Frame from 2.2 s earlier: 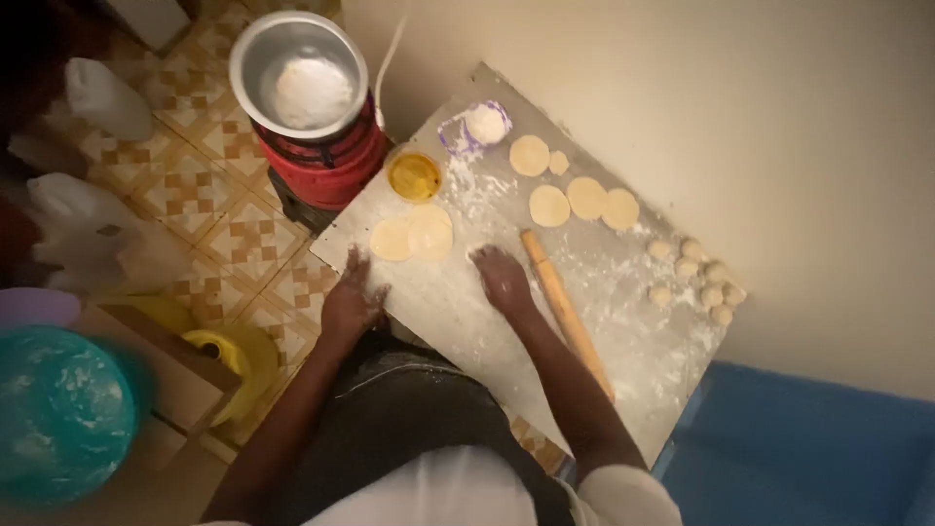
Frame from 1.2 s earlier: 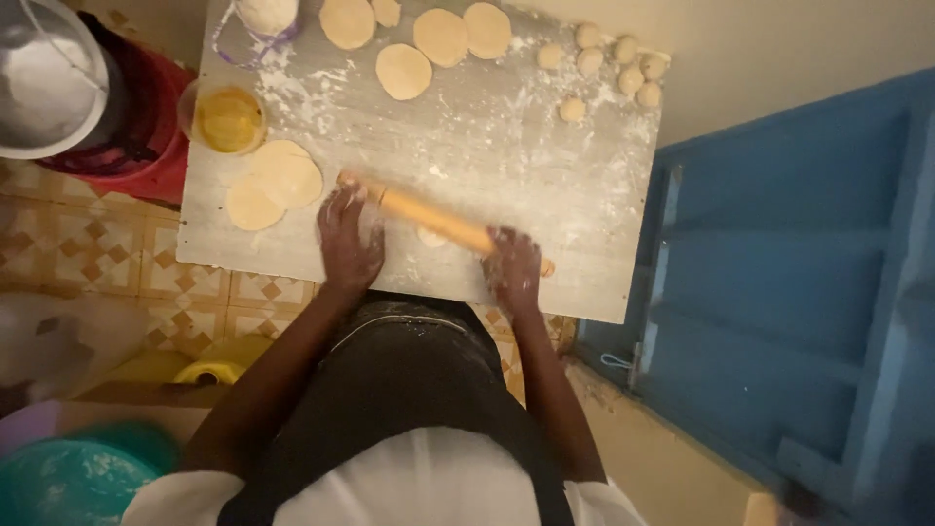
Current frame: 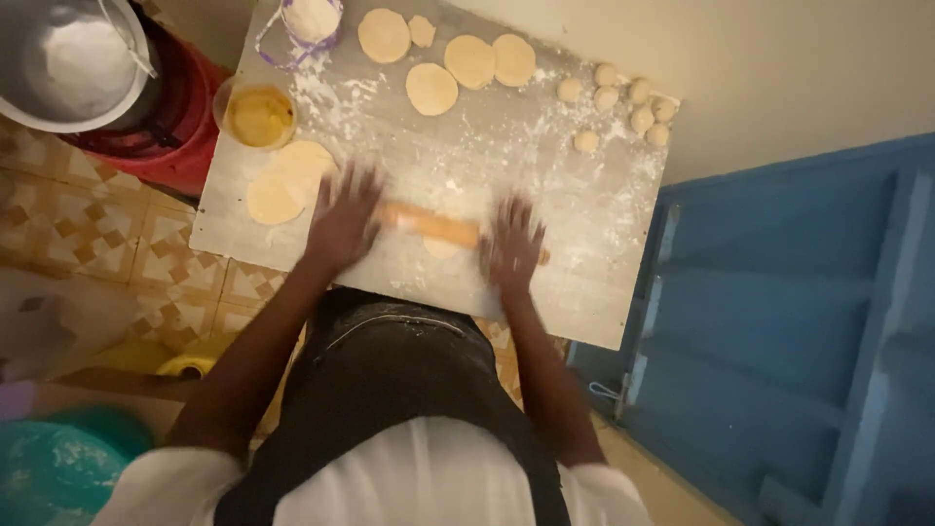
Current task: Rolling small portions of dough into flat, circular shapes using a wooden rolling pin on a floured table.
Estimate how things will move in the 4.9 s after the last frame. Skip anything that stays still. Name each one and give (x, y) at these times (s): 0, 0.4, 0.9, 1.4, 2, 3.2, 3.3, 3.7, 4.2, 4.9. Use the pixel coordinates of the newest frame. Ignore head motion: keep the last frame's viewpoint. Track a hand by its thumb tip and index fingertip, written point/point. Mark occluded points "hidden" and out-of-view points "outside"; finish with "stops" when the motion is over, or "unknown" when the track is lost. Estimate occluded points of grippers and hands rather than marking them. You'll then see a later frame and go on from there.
wooden rolling pin: (441, 229) (446, 210) (441, 236) (440, 261) (462, 288) (455, 242) (454, 236) (454, 252) (440, 257) (446, 253)
left hand: (380, 224)/(382, 180) (386, 186)/(385, 143) (373, 238)/(372, 201) (382, 247)/(369, 227) (439, 230)/(437, 221) (399, 224)/(408, 199) (404, 210)/(411, 184) (401, 237)/(403, 202) (388, 234)/(398, 199) (375, 239)/(376, 209)
right hand: (483, 235)/(501, 200) (496, 191)/(526, 162) (483, 241)/(501, 211) (466, 289)/(482, 263) (489, 310)/(494, 290) (487, 253)/(499, 219) (495, 236)/(508, 202) (491, 265)/(514, 238) (460, 286)/(497, 254) (490, 279)/(499, 262)

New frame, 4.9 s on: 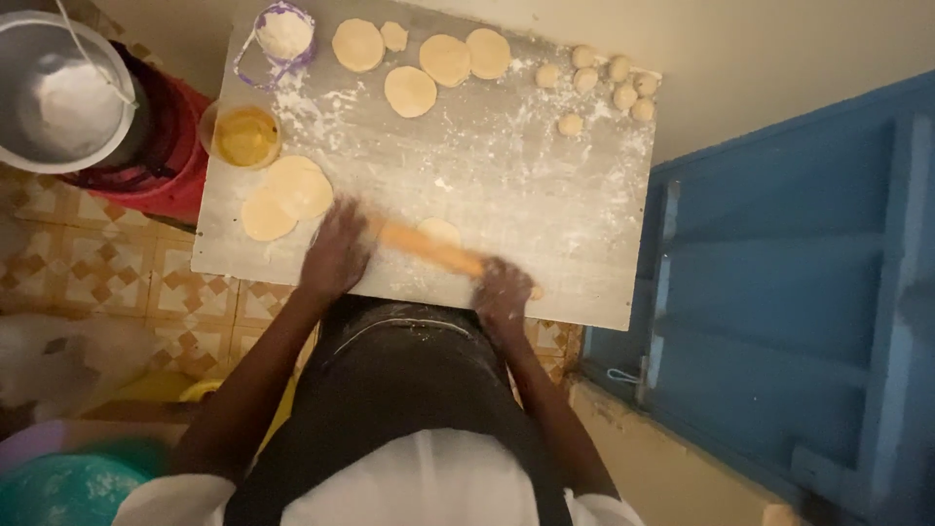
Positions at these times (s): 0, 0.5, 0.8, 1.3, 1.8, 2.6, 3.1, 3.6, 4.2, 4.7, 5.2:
wooden rolling pin: (440, 253) (494, 205) stops
small dough portion: (437, 237) (439, 255) (429, 256) (379, 275) (346, 283) (347, 246) (316, 180) stops
small dough portion: (570, 124) (570, 124) (570, 124) (570, 124) (570, 124) (570, 124) (570, 124) (565, 124) (569, 120) (560, 125) (492, 106)
left hand: (366, 246)/(364, 216) (435, 248)/(430, 234) (426, 241)/(425, 233) (369, 261)/(372, 254) (339, 279)/(337, 274) (315, 236)/(315, 236) (278, 254)/(261, 238) (304, 296)/(290, 269) (308, 294)/(288, 266) (303, 299)/(286, 270) (303, 306)/(286, 274)
right hand: (487, 274)/(493, 256) (505, 243)/(520, 226) (436, 252)/(436, 243) (389, 252)/(389, 245) (356, 280)/(352, 273) (347, 241)/(343, 231) (452, 178)/(450, 173) (556, 133)/(567, 118) (551, 137)/(567, 107) (560, 132)/(568, 105) (527, 93)/(513, 86)

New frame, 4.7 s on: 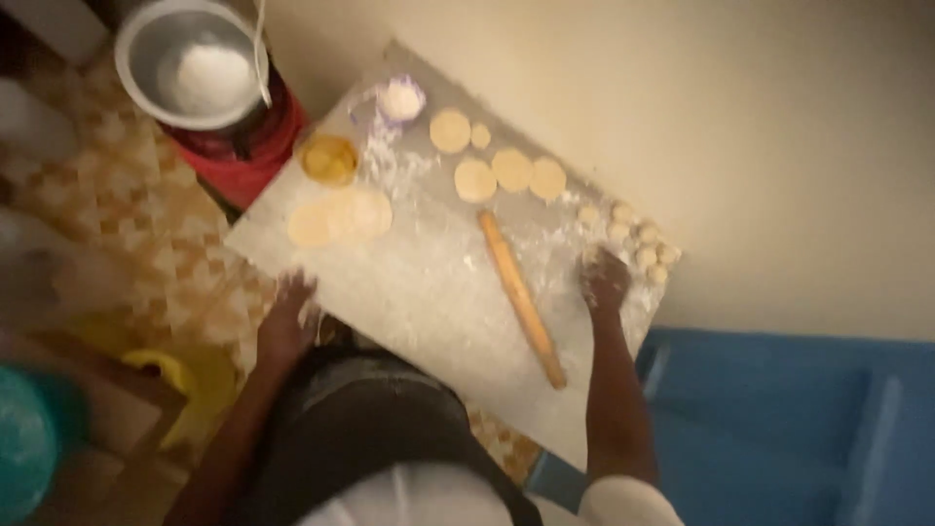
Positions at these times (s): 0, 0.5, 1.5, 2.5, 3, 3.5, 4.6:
small dough portion: (592, 256) (541, 217) (383, 160) (377, 137) (411, 234) (428, 249) (476, 253)
left hand: (315, 303)/(315, 272) (312, 309)/(314, 275) (298, 308)/(301, 270) (296, 302)/(298, 263) (304, 298)/(306, 263) (365, 283)/(366, 258) (466, 254)/(466, 241)
right hand: (589, 262)/(604, 243) (574, 219)/(564, 210) (396, 200)/(374, 165) (379, 148)/(367, 132) (418, 260)/(401, 235) (494, 238)/(498, 232) (537, 348)/(558, 327)

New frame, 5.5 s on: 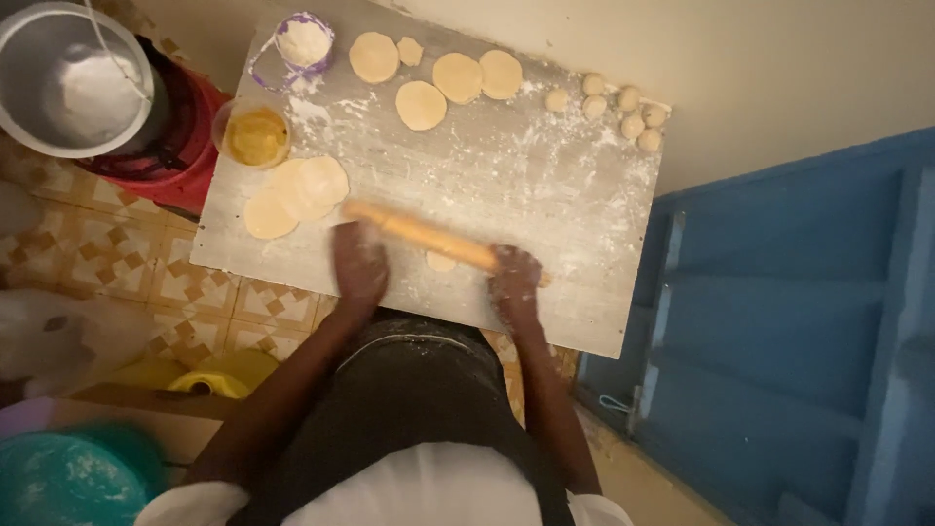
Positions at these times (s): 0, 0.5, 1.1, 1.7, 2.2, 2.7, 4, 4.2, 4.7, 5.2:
wooden rolling pin: (446, 243) (432, 242) (425, 232) (425, 227) (426, 279) (441, 289) (425, 262) (431, 246) (429, 252) (418, 262)
small dough portion: (440, 260) (440, 260) (440, 260) (440, 260) (440, 260) (402, 200) (428, 253) stops
left hand: (391, 252)/(379, 234) (380, 225)/(379, 196) (369, 216)/(366, 185) (364, 204)/(359, 172) (405, 258)/(407, 233) (387, 204)/(384, 196) (375, 255)/(378, 222) (382, 229)/(385, 198) (372, 231)/(377, 194) (359, 255)/(362, 215)
right hand: (496, 268)/(499, 244) (471, 236)/(489, 204) (475, 205)/(497, 180) (479, 190)/(504, 164) (468, 302)/(483, 273) (486, 317)/(503, 292) (475, 281)/(491, 249) (482, 258)/(504, 232) (470, 266)/(494, 233) (453, 286)/(480, 254)

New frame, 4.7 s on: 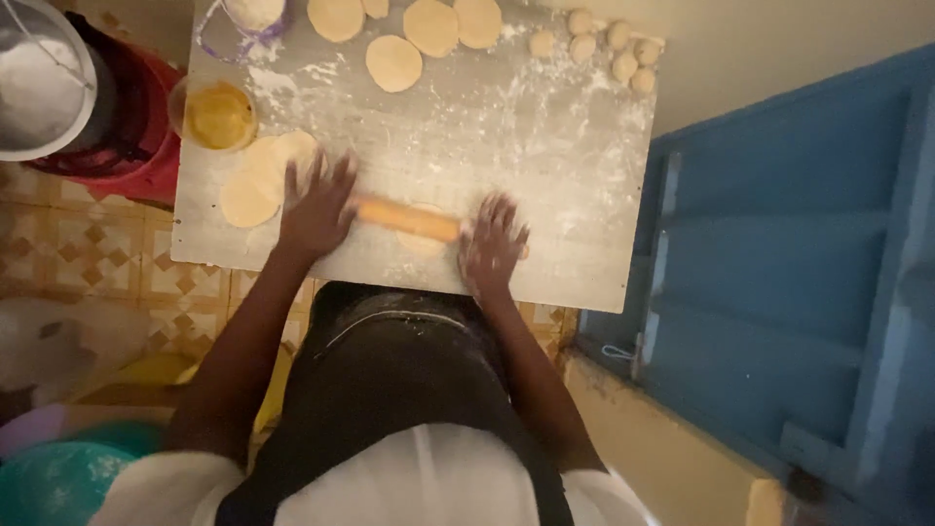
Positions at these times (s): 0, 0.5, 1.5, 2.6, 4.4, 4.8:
wooden rolling pin: (418, 222) (408, 233) (465, 176) (473, 176) stops
small dough portion: (422, 240) (422, 240) (420, 230) (346, 246) (323, 157) (323, 157)
left hand: (355, 206)/(356, 165) (345, 232)/(342, 189) (413, 220)/(409, 200) (335, 247)/(331, 228) (290, 265)/(277, 249) (290, 264)/(275, 250)
right hand: (463, 233)/(485, 196) (446, 256)/(472, 220) (492, 224)/(509, 196) (354, 235)/(352, 226) (558, 71)/(572, 42) (545, 88)/(546, 53)

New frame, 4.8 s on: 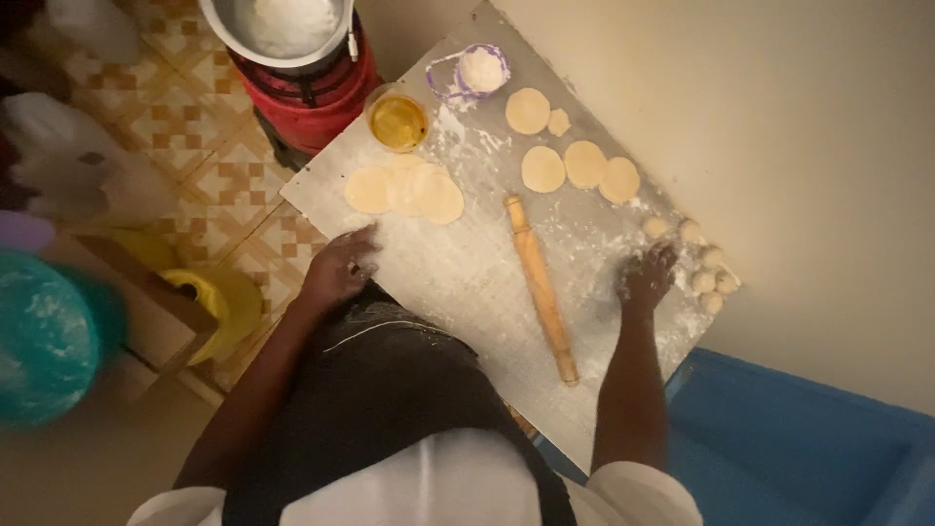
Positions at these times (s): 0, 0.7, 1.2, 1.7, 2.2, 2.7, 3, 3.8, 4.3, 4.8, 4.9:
wooden rolling pin: (542, 289) (542, 289) (542, 289) (542, 289) (542, 289) (542, 289) (542, 289) (516, 291) (412, 268) (498, 310) (505, 306)
small dough portion: (668, 250) (654, 250) (620, 257) (620, 252) (621, 247) (602, 253) (591, 253) (635, 239) (514, 307) (517, 303) hidden
left hand: (380, 269)/(377, 252) (377, 274)/(383, 256) (383, 270)/(387, 254) (386, 266)/(393, 253) (391, 263)/(397, 251) (400, 259)/(405, 254) (402, 257)/(405, 252) (503, 293)/(518, 282) (373, 289)/(380, 268) (482, 306)/(493, 286) (478, 294)/(491, 272)
right hand: (635, 261)/(652, 239) (676, 261)/(675, 250) (610, 264)/(630, 251) (601, 269)/(619, 244) (609, 255)/(622, 244) (586, 271)/(605, 245) (595, 271)/(601, 255) (633, 240)/(654, 229) (510, 326)/(520, 307) (543, 360)/(561, 334) (547, 359)/(569, 336)

